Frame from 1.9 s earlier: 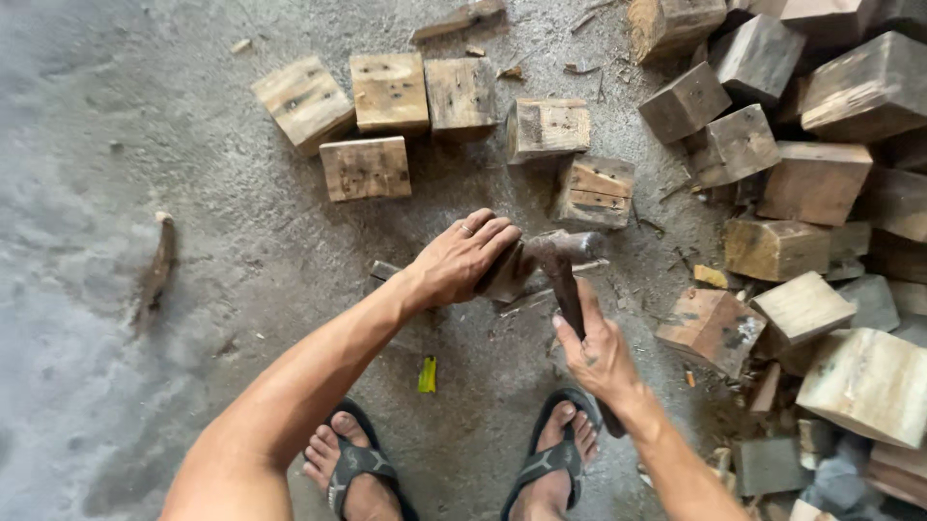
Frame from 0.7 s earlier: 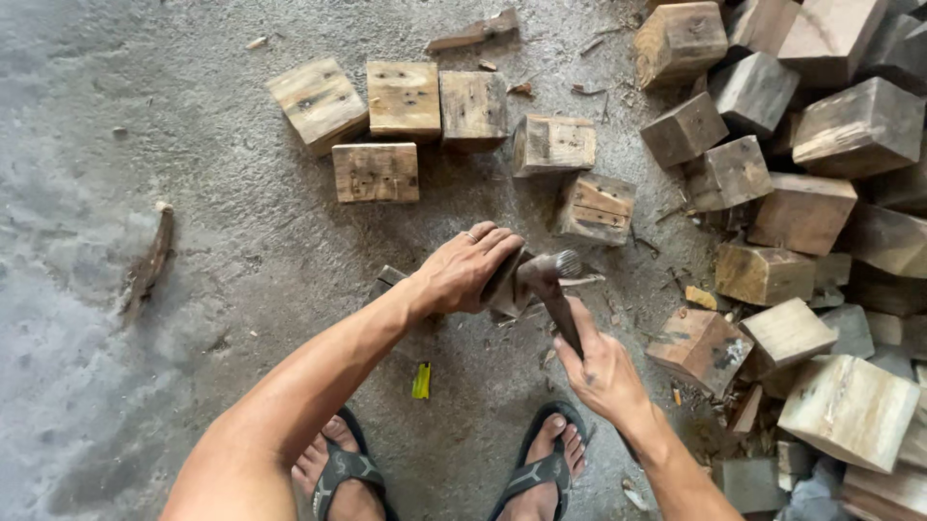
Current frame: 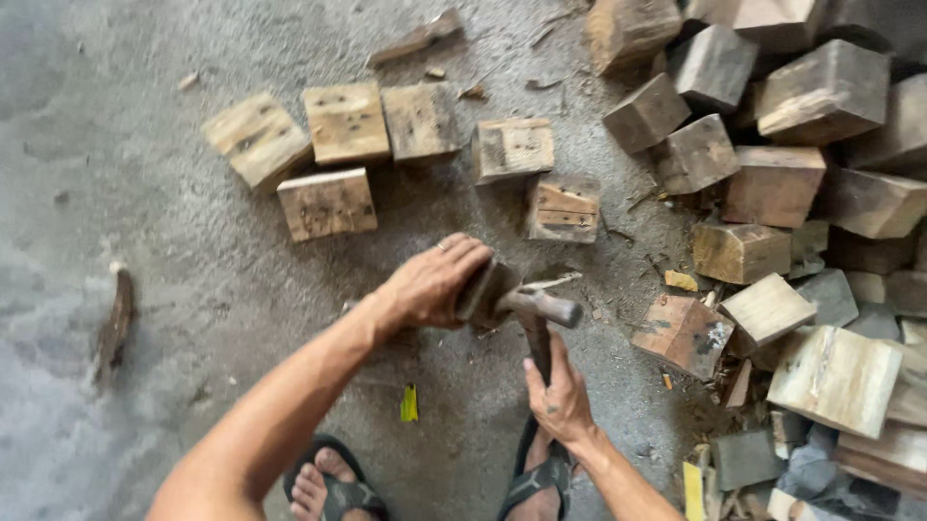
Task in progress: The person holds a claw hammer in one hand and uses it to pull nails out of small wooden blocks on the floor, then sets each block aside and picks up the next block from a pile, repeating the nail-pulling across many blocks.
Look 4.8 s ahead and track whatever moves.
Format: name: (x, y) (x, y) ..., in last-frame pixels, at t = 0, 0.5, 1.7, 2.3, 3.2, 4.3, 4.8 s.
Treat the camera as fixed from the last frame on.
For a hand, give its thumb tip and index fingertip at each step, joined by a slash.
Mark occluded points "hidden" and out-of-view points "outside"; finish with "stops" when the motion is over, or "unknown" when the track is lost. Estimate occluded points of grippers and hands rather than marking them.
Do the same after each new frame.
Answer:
claw hammer: (537, 340) (599, 302) (571, 340) (563, 356) (596, 315) (577, 321) (673, 416)
brown wooden block: (481, 292) (438, 270) (477, 268) (485, 264) (469, 260) (482, 255) (482, 261)
left hand: (465, 317)/(489, 250) (431, 294)/(454, 228) (438, 304)/(452, 220) (453, 297)/(468, 222) (461, 290)/(491, 217) (456, 296)/(455, 212) (450, 295)/(460, 226)
right hand: (526, 361)/(549, 321) (577, 315)/(579, 285) (547, 352)/(553, 337) (538, 341)/(542, 335) (574, 343)/(586, 327) (555, 332)/(560, 327) (596, 397)/(590, 393)

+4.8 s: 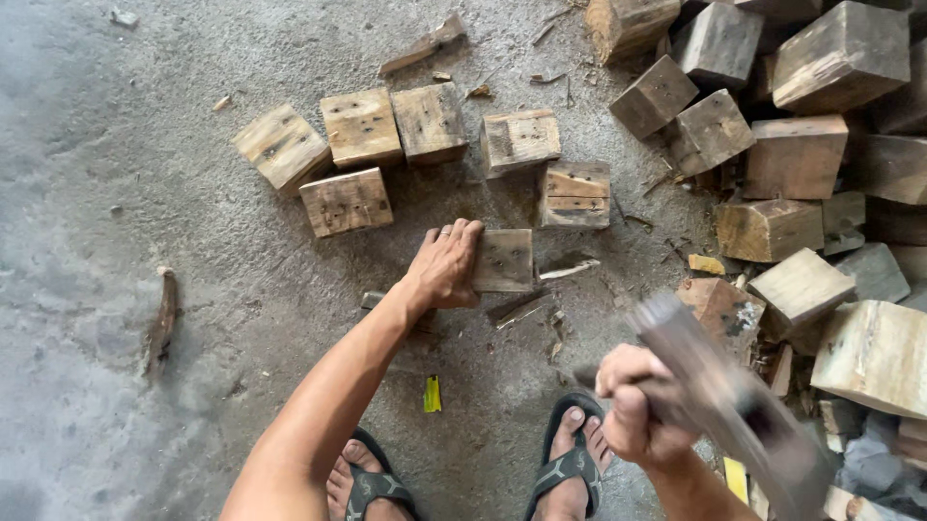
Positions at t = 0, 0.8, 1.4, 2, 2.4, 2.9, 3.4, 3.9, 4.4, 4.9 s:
claw hammer: (702, 398) (573, 281) (599, 278) (606, 289) (585, 297) (642, 301) (587, 296) (571, 358) (563, 374) (564, 372)
brown wooden block: (501, 260) (513, 254) (520, 249) (522, 249) (519, 251) (505, 259) (510, 257) (501, 257) (490, 253) (491, 224)
left hand: (472, 296)/(478, 227) (482, 290)/(488, 215) (493, 282)/(493, 211) (488, 279)/(496, 209) (486, 289)/(492, 213) (463, 289)/(486, 219) (466, 289)/(483, 217) (470, 291)/(478, 213) (459, 224)/(450, 212) (486, 264)/(455, 173)
right hand: (619, 382)/(614, 380) (567, 306)/(579, 284) (591, 296)/(600, 276) (591, 304)/(603, 283) (574, 311)/(582, 299) (604, 329)/(614, 314) (566, 315)/(580, 301) (556, 377)/(570, 355) (551, 386)/(563, 361) (553, 384)/(564, 353)

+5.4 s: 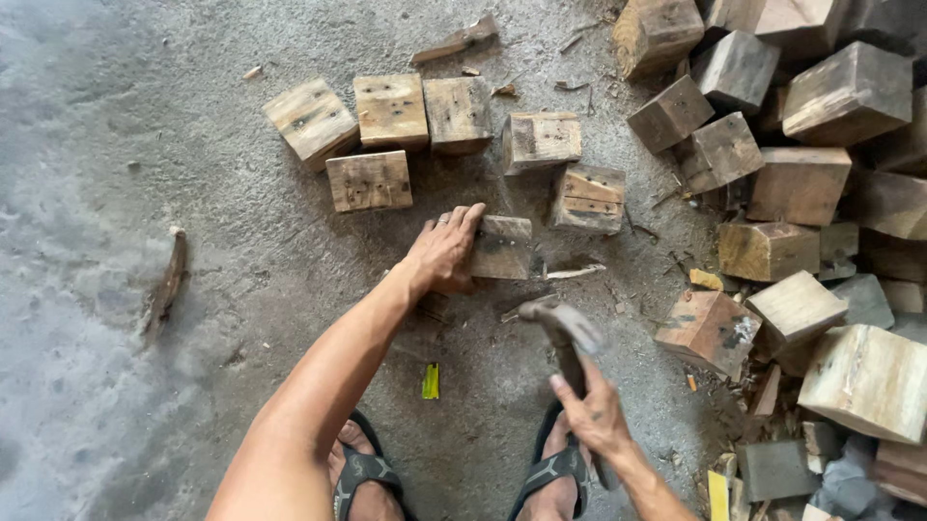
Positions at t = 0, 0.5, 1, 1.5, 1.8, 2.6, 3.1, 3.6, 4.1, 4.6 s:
claw hammer: (571, 365) (560, 290) (794, 425) (646, 282) (751, 410) (588, 329) (591, 331) (688, 406) (554, 364) (588, 315)
left hand: (469, 291)/(476, 202) (472, 287)/(479, 213) (479, 288)/(479, 205) (471, 268)/(485, 210) (468, 258)/(484, 207) (504, 295)/(456, 224) (474, 266)/(533, 214) (478, 272)/(486, 208) (467, 260)/(488, 199) (470, 266)/(486, 202)
right hand: (554, 375)/(565, 349) (556, 298)/(572, 278) (697, 397)/(701, 381) (603, 308)/(615, 297) (616, 334)/(642, 324) (561, 346)/(572, 345) (564, 350)/(577, 346) (596, 356)/(618, 347) (541, 379)/(552, 360) (574, 338)/(581, 333)

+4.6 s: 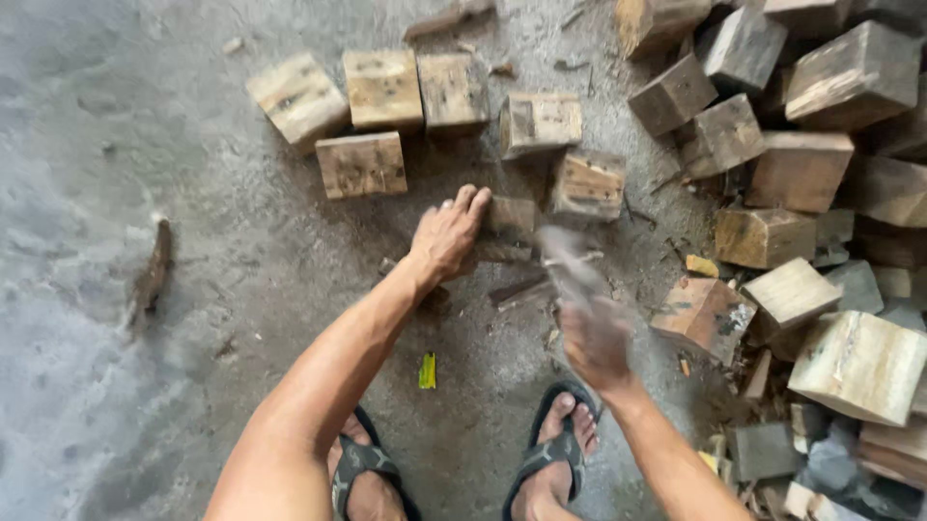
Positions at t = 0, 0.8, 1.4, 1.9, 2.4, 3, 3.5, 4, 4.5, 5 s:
claw hammer: (584, 301) (556, 280) (764, 412) (653, 277) (577, 288) (547, 373) (559, 378) (560, 379) (554, 382) (552, 386)
brown wooden block: (505, 229) (503, 221) (503, 222) (503, 221) (504, 221) (487, 187) (463, 173) stops
grey cracked wooden block: (424, 302) (424, 302) (424, 302) (424, 302) (424, 302) (424, 302) (424, 302) (428, 283) (445, 251) (469, 288)
left hand: (464, 251)/(481, 185) (465, 251)/(484, 182) (468, 249)/(479, 181) (467, 254)/(484, 179) (467, 251)/(481, 179) (467, 221)/(446, 153) (360, 315)/(390, 232) (420, 302)/(389, 247) (394, 241)/(418, 269) (446, 331)/(421, 259)
right hand: (569, 324)/(577, 319) (554, 300)/(563, 301) (646, 333)/(673, 334) (595, 299)/(607, 299) (550, 307)/(558, 291) (537, 392)/(545, 371) (540, 394)/(546, 386) (539, 394)/(545, 387) (533, 398)/(541, 392) (533, 402)/(541, 397)

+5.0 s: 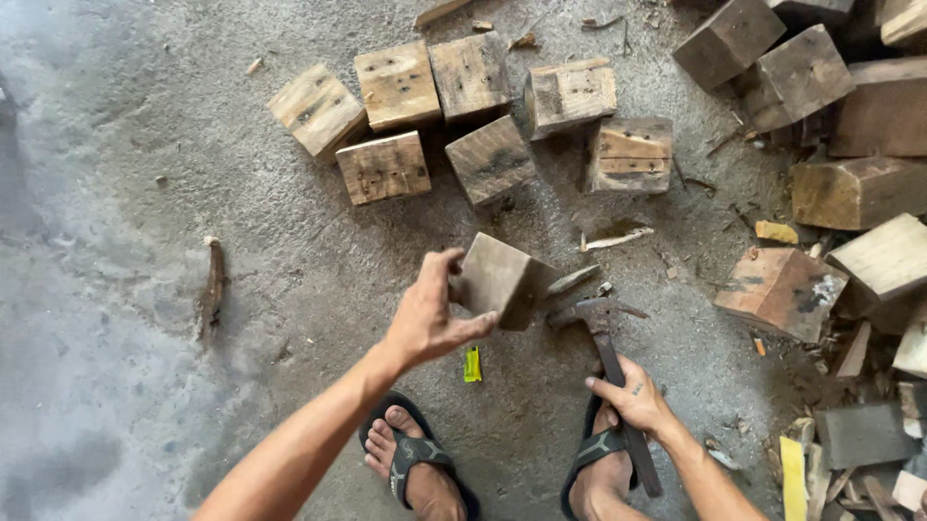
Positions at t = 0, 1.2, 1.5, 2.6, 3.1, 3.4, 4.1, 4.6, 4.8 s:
claw hammer: (611, 365) (600, 369) (591, 354) (559, 284) (624, 268) (557, 299) (538, 289) (599, 274) (554, 284)
grey cracked wooden block: (501, 282) (484, 280) (465, 260) (473, 258) (477, 258) (477, 258) (452, 244) (470, 252) (471, 254)
left hand: (491, 320)/(460, 248) (471, 331)/(480, 242) (482, 306)/(444, 215) (485, 273)/(469, 219) (490, 261)/(467, 219) (492, 261)/(468, 219) (441, 218)/(433, 212) (480, 238)/(456, 217) (484, 240)/(459, 216)
right hand: (591, 383)/(600, 377) (583, 380)/(584, 370) (579, 377)/(594, 346) (557, 310)/(565, 264) (588, 299)/(614, 258) (556, 323)/(559, 279) (530, 304)/(545, 277) (575, 305)/(595, 259) (560, 315)/(564, 267)

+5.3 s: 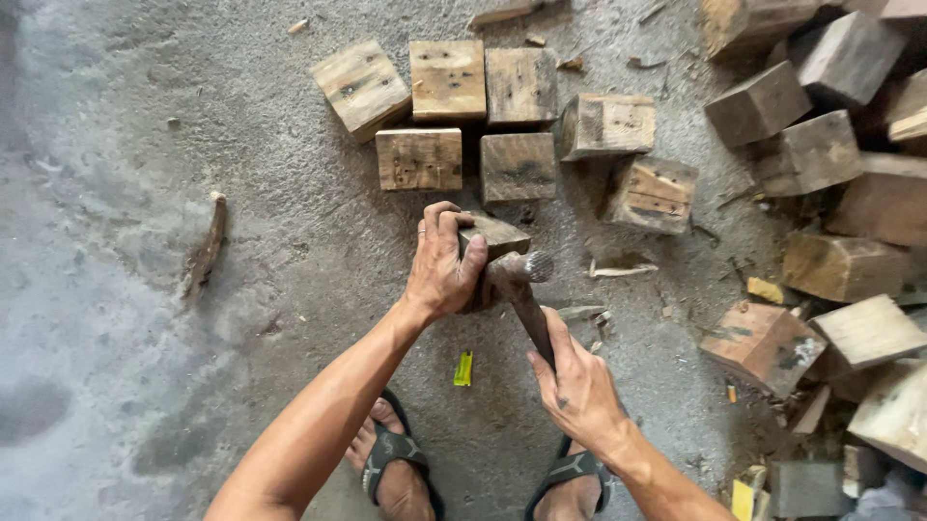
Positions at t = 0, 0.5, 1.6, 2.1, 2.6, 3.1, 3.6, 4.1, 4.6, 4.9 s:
claw hammer: (532, 318) (559, 310) (560, 370) (571, 329) (530, 306) (589, 327) (614, 335) (573, 301) (576, 285) (667, 317)
grey cracked wooden block: (491, 256) (481, 251) (444, 281) (445, 277) (445, 270) (486, 263) (490, 271) (500, 256) (509, 255) (509, 255)
left hand: (481, 243)/(465, 221) (481, 241)/(453, 219) (437, 315)/(442, 216) (435, 312)/(440, 216) (440, 298)/(446, 207) (478, 310)/(453, 218) (480, 305)/(457, 233) (492, 300)/(464, 221) (491, 294)/(477, 220) (489, 290)/(473, 219)
right hand: (533, 356)/(545, 305) (551, 332)/(568, 299) (536, 375)/(539, 359) (542, 336)/(542, 310) (521, 316)/(524, 306) (570, 324)/(575, 323) (594, 350)/(605, 339) (560, 317)/(564, 300) (579, 309)/(592, 309) (619, 329)/(630, 316)

